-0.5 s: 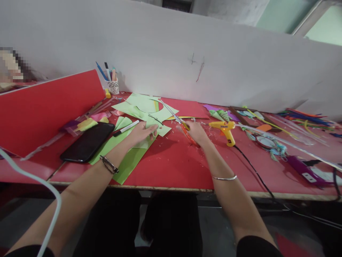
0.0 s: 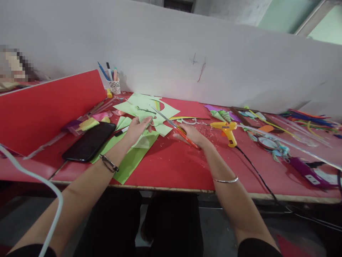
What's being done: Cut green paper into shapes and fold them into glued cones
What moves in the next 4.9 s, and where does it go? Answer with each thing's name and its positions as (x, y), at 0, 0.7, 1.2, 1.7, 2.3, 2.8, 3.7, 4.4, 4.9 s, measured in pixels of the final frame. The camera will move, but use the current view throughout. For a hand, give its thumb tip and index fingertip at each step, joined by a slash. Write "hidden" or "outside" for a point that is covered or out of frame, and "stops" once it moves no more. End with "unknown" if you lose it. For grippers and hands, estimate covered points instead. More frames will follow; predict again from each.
scissors with yellow and orange handles: (176, 128) (178, 131) (187, 132) stops
small light green paper cone piece: (145, 116) (154, 125) (159, 129) (154, 124) (153, 125) stops
left hand: (152, 117)/(153, 124) (162, 133)/(161, 132) (161, 135)/(158, 138) (163, 130)/(155, 140) (164, 132)/(159, 137) (163, 135)/(161, 134) (161, 132)/(158, 138) (156, 119)/(156, 138) (155, 118)/(157, 135)
right hand: (173, 136)/(179, 134) (176, 130)/(177, 125) (165, 131)/(158, 120) (163, 134)/(157, 116) (163, 136)/(156, 121) (164, 136)/(156, 121) (165, 135)/(160, 127) (163, 132)/(157, 122) (166, 130)/(158, 121)

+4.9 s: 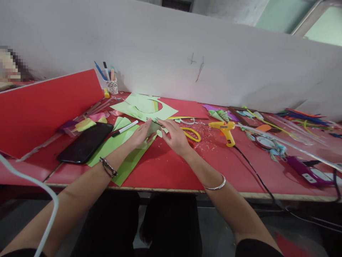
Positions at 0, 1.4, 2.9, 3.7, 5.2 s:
small light green paper cone piece: (153, 127) (157, 130) (160, 131) (157, 139) (158, 134)
left hand: (152, 118)/(155, 136) (160, 137)/(157, 132) (163, 138)/(164, 132) (153, 142)/(157, 138) (157, 140)/(158, 135)
right hand: (164, 131)/(156, 122) (162, 134)/(161, 135) (159, 138)/(157, 134) (151, 147)/(151, 137) (152, 141)/(157, 141)

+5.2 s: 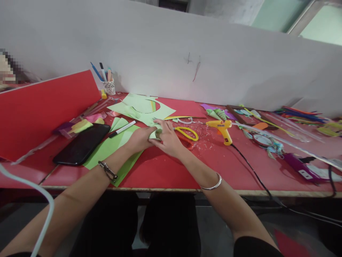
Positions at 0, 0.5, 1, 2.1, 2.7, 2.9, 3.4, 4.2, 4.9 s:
small light green paper cone piece: (156, 133) (165, 127) (163, 128) (161, 125) (160, 126) (160, 126) (159, 124) (164, 129) (162, 128)
left hand: (155, 140)/(155, 135) (154, 123)/(152, 138) (155, 124)/(152, 141) (148, 118)/(151, 121) (151, 120)/(153, 123) (150, 118)/(152, 121) (151, 120)/(152, 121) (156, 129)/(157, 124) (153, 125)/(155, 122)
right hand: (149, 141)/(154, 141) (161, 130)/(162, 119) (159, 132)/(161, 120) (159, 129)/(156, 122) (156, 136)/(157, 122) (157, 131)/(157, 122) (164, 123)/(157, 127) (169, 122)/(159, 129) (165, 124)/(159, 133)

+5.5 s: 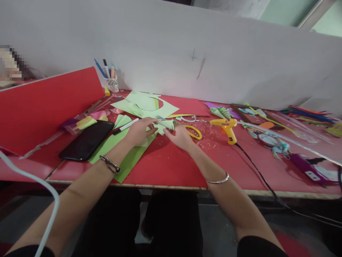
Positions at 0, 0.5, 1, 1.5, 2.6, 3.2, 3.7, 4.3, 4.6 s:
small light green paper cone piece: (167, 125) (155, 128) (146, 121) (135, 110) (120, 100) (125, 120) (120, 119) stops
light green paper sheet with curved cutout: (142, 112) (142, 112) (142, 112) (142, 112) (150, 116) (149, 118) (157, 97) (150, 60) (162, 53)
left hand: (158, 129)/(160, 122) (158, 132)/(158, 131) (156, 122)/(150, 130) (143, 109)/(144, 120) (126, 105)/(123, 105) (126, 124)/(124, 112) (137, 144)/(140, 137) (140, 129)/(133, 112) (154, 110)/(147, 100)
right hand: (164, 129)/(163, 131) (157, 138)/(154, 129) (160, 135)/(159, 119) (163, 136)/(162, 129) (181, 118)/(180, 120) (184, 117)/(182, 119) (207, 88)/(206, 88) (186, 40)/(187, 43) (196, 23)/(196, 29)

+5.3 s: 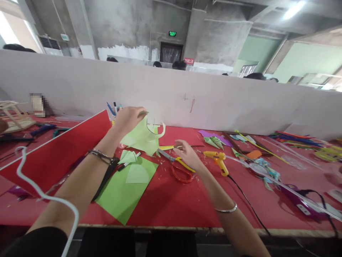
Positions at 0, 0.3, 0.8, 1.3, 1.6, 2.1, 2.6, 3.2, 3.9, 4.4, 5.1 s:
light green paper sheet with curved cutout: (142, 137) (144, 144) (152, 170) (160, 169) (166, 165) (167, 156) (168, 155) (170, 169) (166, 173) (150, 153) (154, 159)
left hand: (146, 114)/(146, 113) (159, 122)/(157, 121) (161, 126)/(156, 135) (167, 138)/(157, 146) (167, 138)/(170, 146) (171, 161)/(172, 154) (170, 171)/(170, 169) (169, 182)/(171, 186) (163, 192)/(159, 197) (158, 177)/(158, 183) (162, 184)/(162, 190)
right hand: (174, 150)/(174, 143) (164, 155)/(174, 127) (157, 161)/(159, 164) (171, 147)/(172, 151) (176, 144)/(177, 150) (186, 139)/(187, 143) (173, 151)/(171, 151) (172, 163)/(171, 158) (180, 164)/(180, 163) (178, 183)/(175, 176) (181, 184)/(175, 165)

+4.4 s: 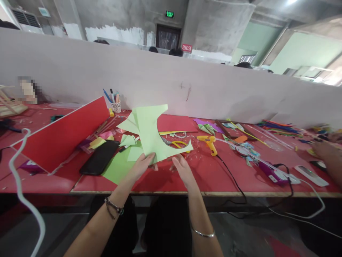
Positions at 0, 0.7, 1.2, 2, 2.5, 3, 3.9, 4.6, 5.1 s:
light green paper sheet with curved cutout: (149, 133) (153, 139) (152, 140) (156, 138) (150, 137) (159, 155) (159, 161) (157, 173) (156, 169)
left hand: (156, 153)/(156, 159) (159, 160)/(160, 164) (158, 158)/(157, 163) (153, 154)/(161, 166) (157, 158)/(155, 172) (158, 162)/(154, 171) (158, 170)/(149, 179) (144, 186)/(138, 188) (144, 168)/(143, 166)
right hand: (174, 158)/(171, 154) (176, 160)/(171, 145) (172, 164)/(159, 155) (160, 164)/(158, 153) (168, 160)/(174, 145) (168, 160)/(167, 163) (175, 169)/(169, 172) (174, 166)/(173, 154) (181, 172)/(181, 168)

